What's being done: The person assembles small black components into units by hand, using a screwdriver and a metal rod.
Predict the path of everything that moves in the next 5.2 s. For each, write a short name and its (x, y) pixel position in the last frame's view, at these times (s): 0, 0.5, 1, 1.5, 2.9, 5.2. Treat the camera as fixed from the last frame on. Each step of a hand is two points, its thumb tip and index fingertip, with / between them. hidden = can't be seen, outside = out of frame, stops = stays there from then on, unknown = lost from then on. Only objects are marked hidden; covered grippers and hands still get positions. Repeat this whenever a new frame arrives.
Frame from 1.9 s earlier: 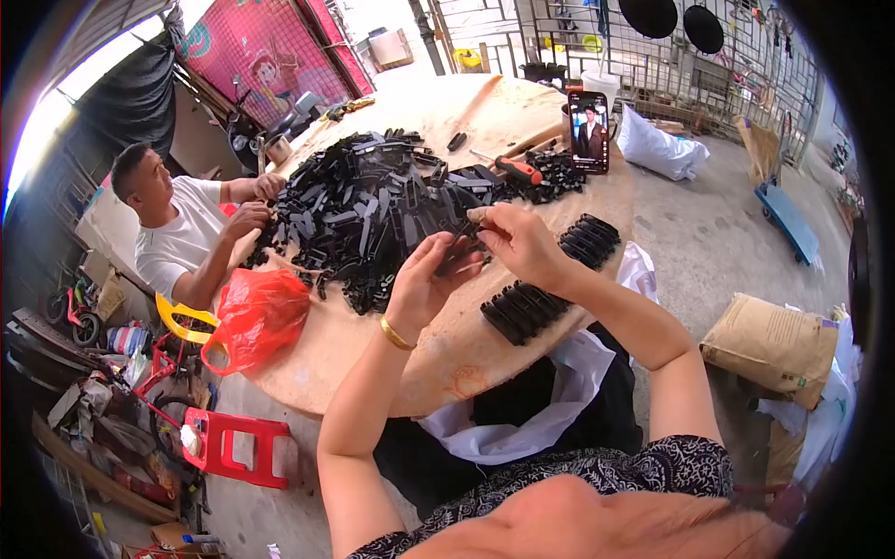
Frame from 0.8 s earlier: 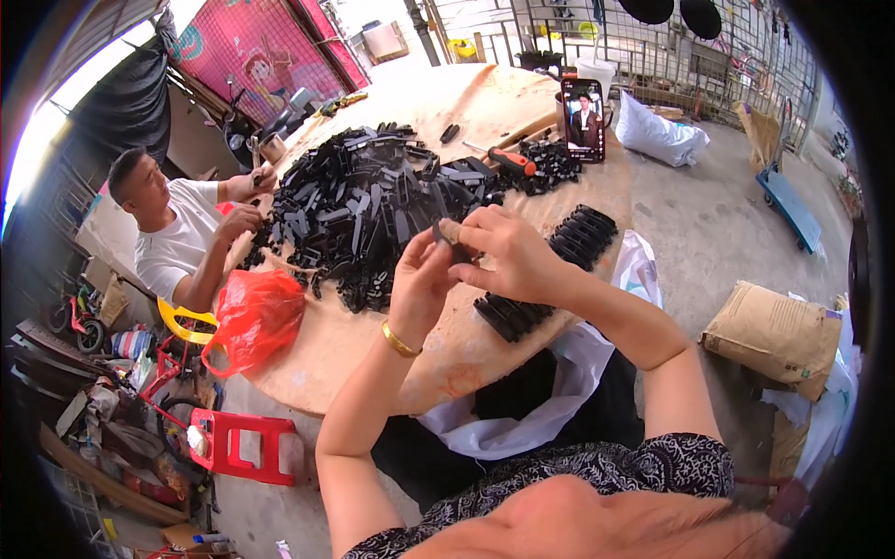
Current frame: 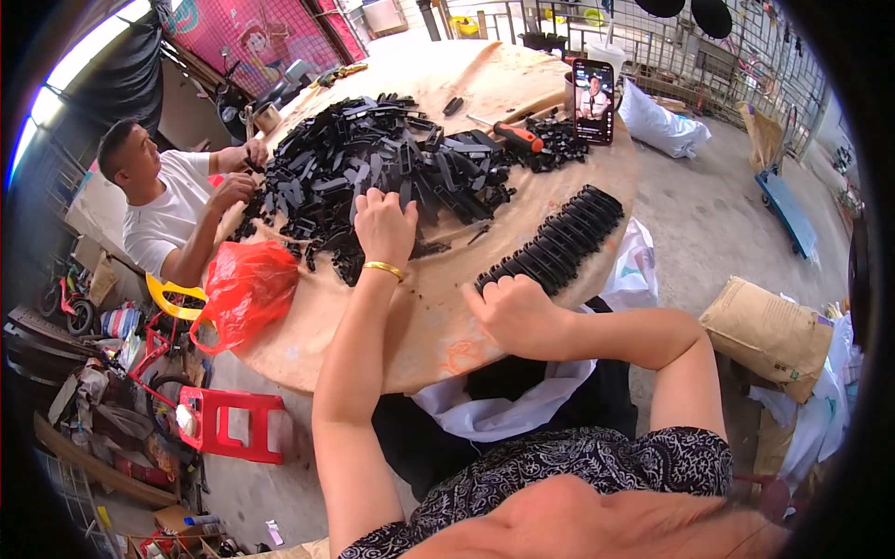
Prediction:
black oblong plastic shell: hidden (408, 206) (445, 214) (458, 221) hidden (476, 313)
left hand: (415, 203)/(395, 198) (398, 193)/(408, 188) (431, 207)/(448, 198) (443, 212)/(459, 198) (386, 194)/(369, 189) (462, 225)/(469, 205)
right hand: (490, 317)/(487, 297) (546, 169)/(547, 165) (537, 175)/(542, 172) (492, 189)/(483, 184) (459, 312)/(461, 294) (478, 221)/(472, 210)

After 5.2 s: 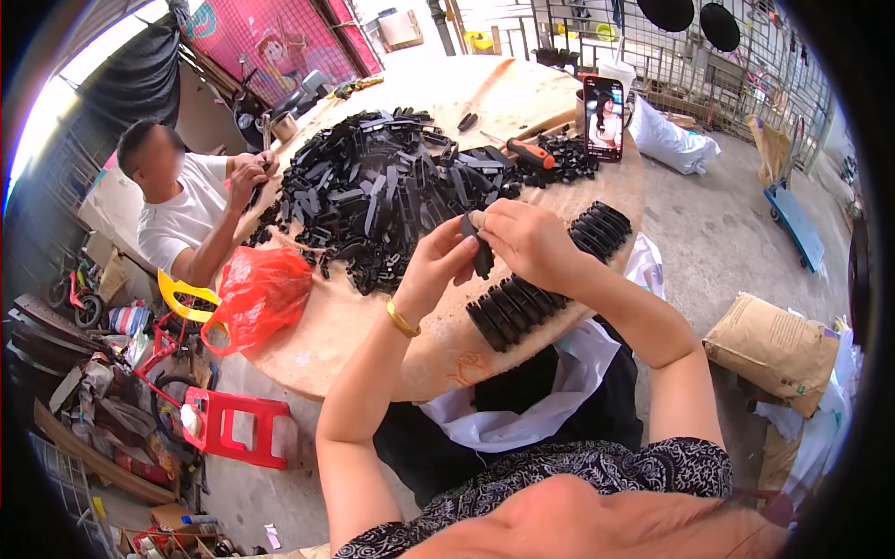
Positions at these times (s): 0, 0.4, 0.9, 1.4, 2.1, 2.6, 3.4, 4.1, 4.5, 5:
black oblong plastic shell: (477, 247) (471, 240) (471, 288) (470, 328) stops
black oblong plastic shell: hidden hidden hidden hidden (473, 238) (480, 241) (480, 253) (438, 325) (454, 333) (456, 334)
left hand: (473, 238)/(481, 219) (446, 215)/(473, 219) (450, 213)/(422, 211) (416, 208)/(417, 208) (463, 229)/(470, 213) (467, 227)/(484, 224) (465, 228)/(478, 219) (439, 311)/(429, 292) (454, 319)/(445, 305) (448, 310)/(449, 305)
right hand: (489, 234)/(484, 224) (474, 255)/(471, 222) (465, 338)/(474, 322) (563, 174)/(567, 173) (494, 227)/(476, 214) (487, 216)/(479, 200) (486, 242)/(480, 226) (580, 171)/(579, 167) (569, 184)/(568, 175) (536, 182)/(538, 174)

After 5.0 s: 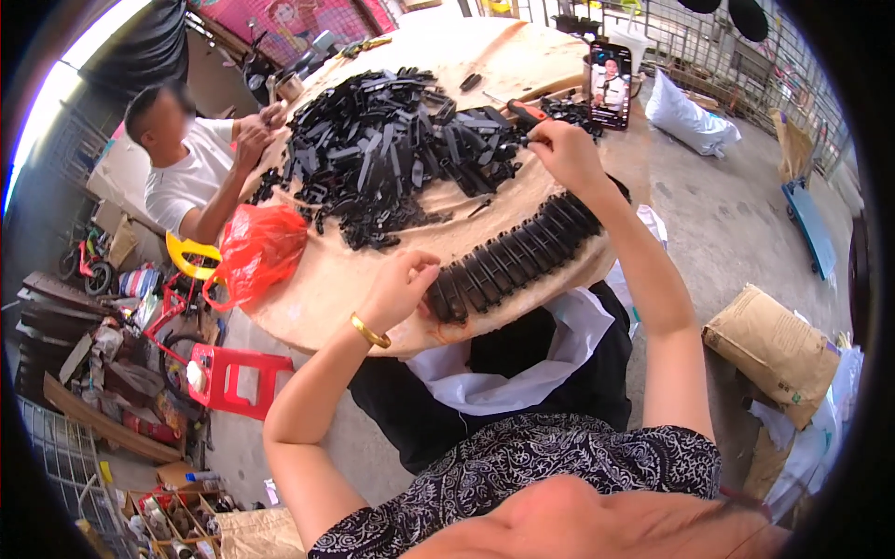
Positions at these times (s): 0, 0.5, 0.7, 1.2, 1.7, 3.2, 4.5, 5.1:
black oblong plastic shell: hidden hidden hidden (470, 204) (447, 199) (414, 297) (422, 301) (422, 301)
black oblong plastic shell: hidden hidden hidden hidden hidden hidden (467, 172) (483, 316)
small black clip insert: (529, 141) (528, 158) (518, 167) (500, 181) (478, 192) hidden hidden hidden
small black clip insert: hidden hidden hidden hidden hidden hidden (549, 287) (497, 303)
left hand: (435, 272)/(437, 267) (447, 192)/(458, 176) (451, 189)/(465, 178) (477, 215)/(479, 186) (427, 183)/(446, 160) (413, 280)/(420, 266) (452, 166)/(456, 160) (479, 311)/(490, 292)
right hand: (532, 146)/(535, 138) (524, 161)/(531, 154) (514, 169)/(519, 160) (503, 184)/(505, 174) (490, 200)/(491, 186) (550, 168)/(553, 161) (556, 292)/(562, 285) (505, 306)/(511, 297)

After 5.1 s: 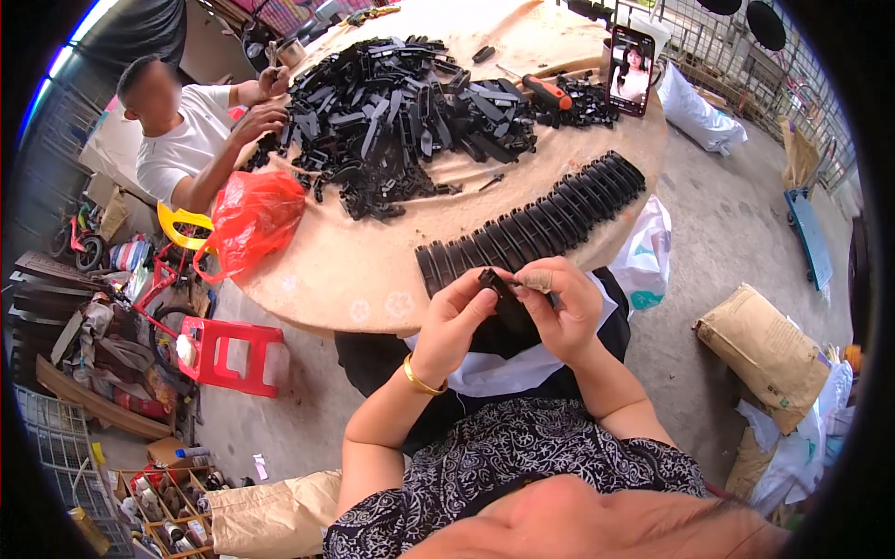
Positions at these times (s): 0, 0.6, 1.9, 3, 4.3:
black oblong plastic shell: (502, 298) (506, 315) (413, 281) stops
black oblong plastic shell: hidden hidden hidden (491, 192) (503, 295)
left hand: (492, 291)/(503, 271) (502, 305)/(510, 280) (409, 260)/(406, 248) (497, 196)/(503, 185) (497, 289)/(507, 260)
right hand: (520, 288)/(528, 278) (522, 308)/(522, 294) (534, 144)/(539, 139) (560, 256)/(569, 249) (513, 312)/(511, 277)

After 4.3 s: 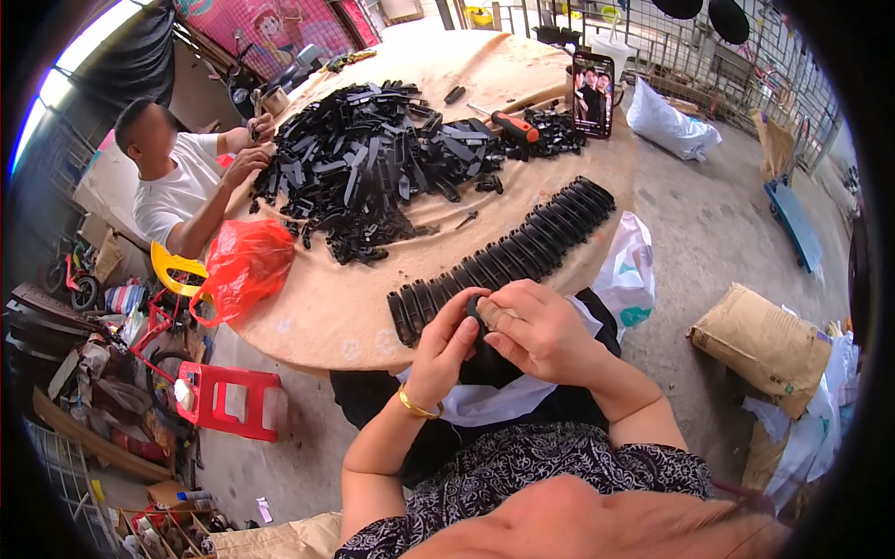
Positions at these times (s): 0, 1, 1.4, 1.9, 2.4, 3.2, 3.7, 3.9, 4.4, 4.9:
black oblong plastic shell: (480, 324) (378, 316) (386, 322) stops
black oblong plastic shell: hidden hidden hidden hidden (487, 203) (482, 320) (482, 318) (479, 323) (353, 322) (373, 324)
small black clip insert: hidden hidden (518, 159) (500, 308) (544, 312) (492, 294) hidden hidden hidden hidden
left hand: (476, 320)/(484, 292) (380, 308)/(374, 283) (380, 306)/(377, 289) (435, 205)/(444, 193) (482, 218)/(480, 200) (474, 312)/(482, 291) (480, 314)/(480, 292) (477, 322)/(476, 299) (349, 309)/(349, 293) (375, 312)/(368, 297)
right hand: (491, 339)/(487, 308) (519, 160)/(527, 158) (528, 166)/(528, 162) (520, 313)/(517, 303) (553, 318)/(553, 309) (504, 298)/(504, 288) (500, 317)/(492, 293) (496, 336)/(485, 307) (507, 181)/(503, 167) (523, 157)/(518, 157)

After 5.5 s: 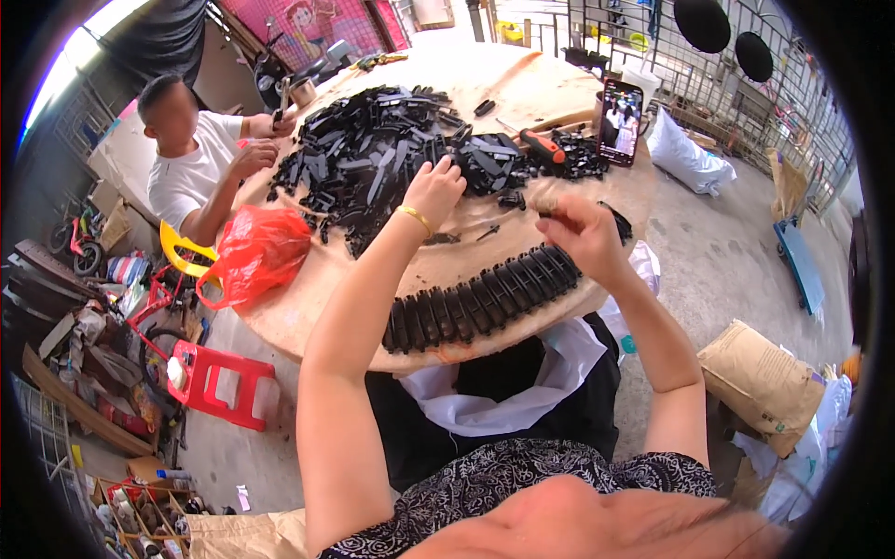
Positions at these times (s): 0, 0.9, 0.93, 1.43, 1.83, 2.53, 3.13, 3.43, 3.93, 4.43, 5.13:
black oblong plastic shell: hidden (499, 316) (496, 316) (496, 333) (494, 332) (412, 309) (378, 322) (383, 327) stops
small black clip insert: hidden hidden hidden hidden hidden hidden hidden (545, 183) (529, 203) (509, 216) (495, 241)
left hand: (453, 191)/(459, 183) (479, 304)/(487, 274) (476, 304)/(486, 275) (484, 316)/(497, 290) (482, 314)/(494, 290) (398, 308)/(400, 283) (371, 305)/(371, 291) (374, 286)/(371, 270) (435, 193)/(417, 185) (432, 192)/(417, 180) (437, 198)/(442, 200)
right hand: (542, 227)/(537, 210) (504, 297)/(502, 283) (500, 300)/(498, 285) (510, 323)/(505, 307) (504, 338)/(497, 311) (508, 311)/(514, 286) (558, 184)/(562, 180) (553, 183)/(549, 183) (539, 205)/(540, 204) (516, 223)/(522, 213) (501, 249)/(500, 238)

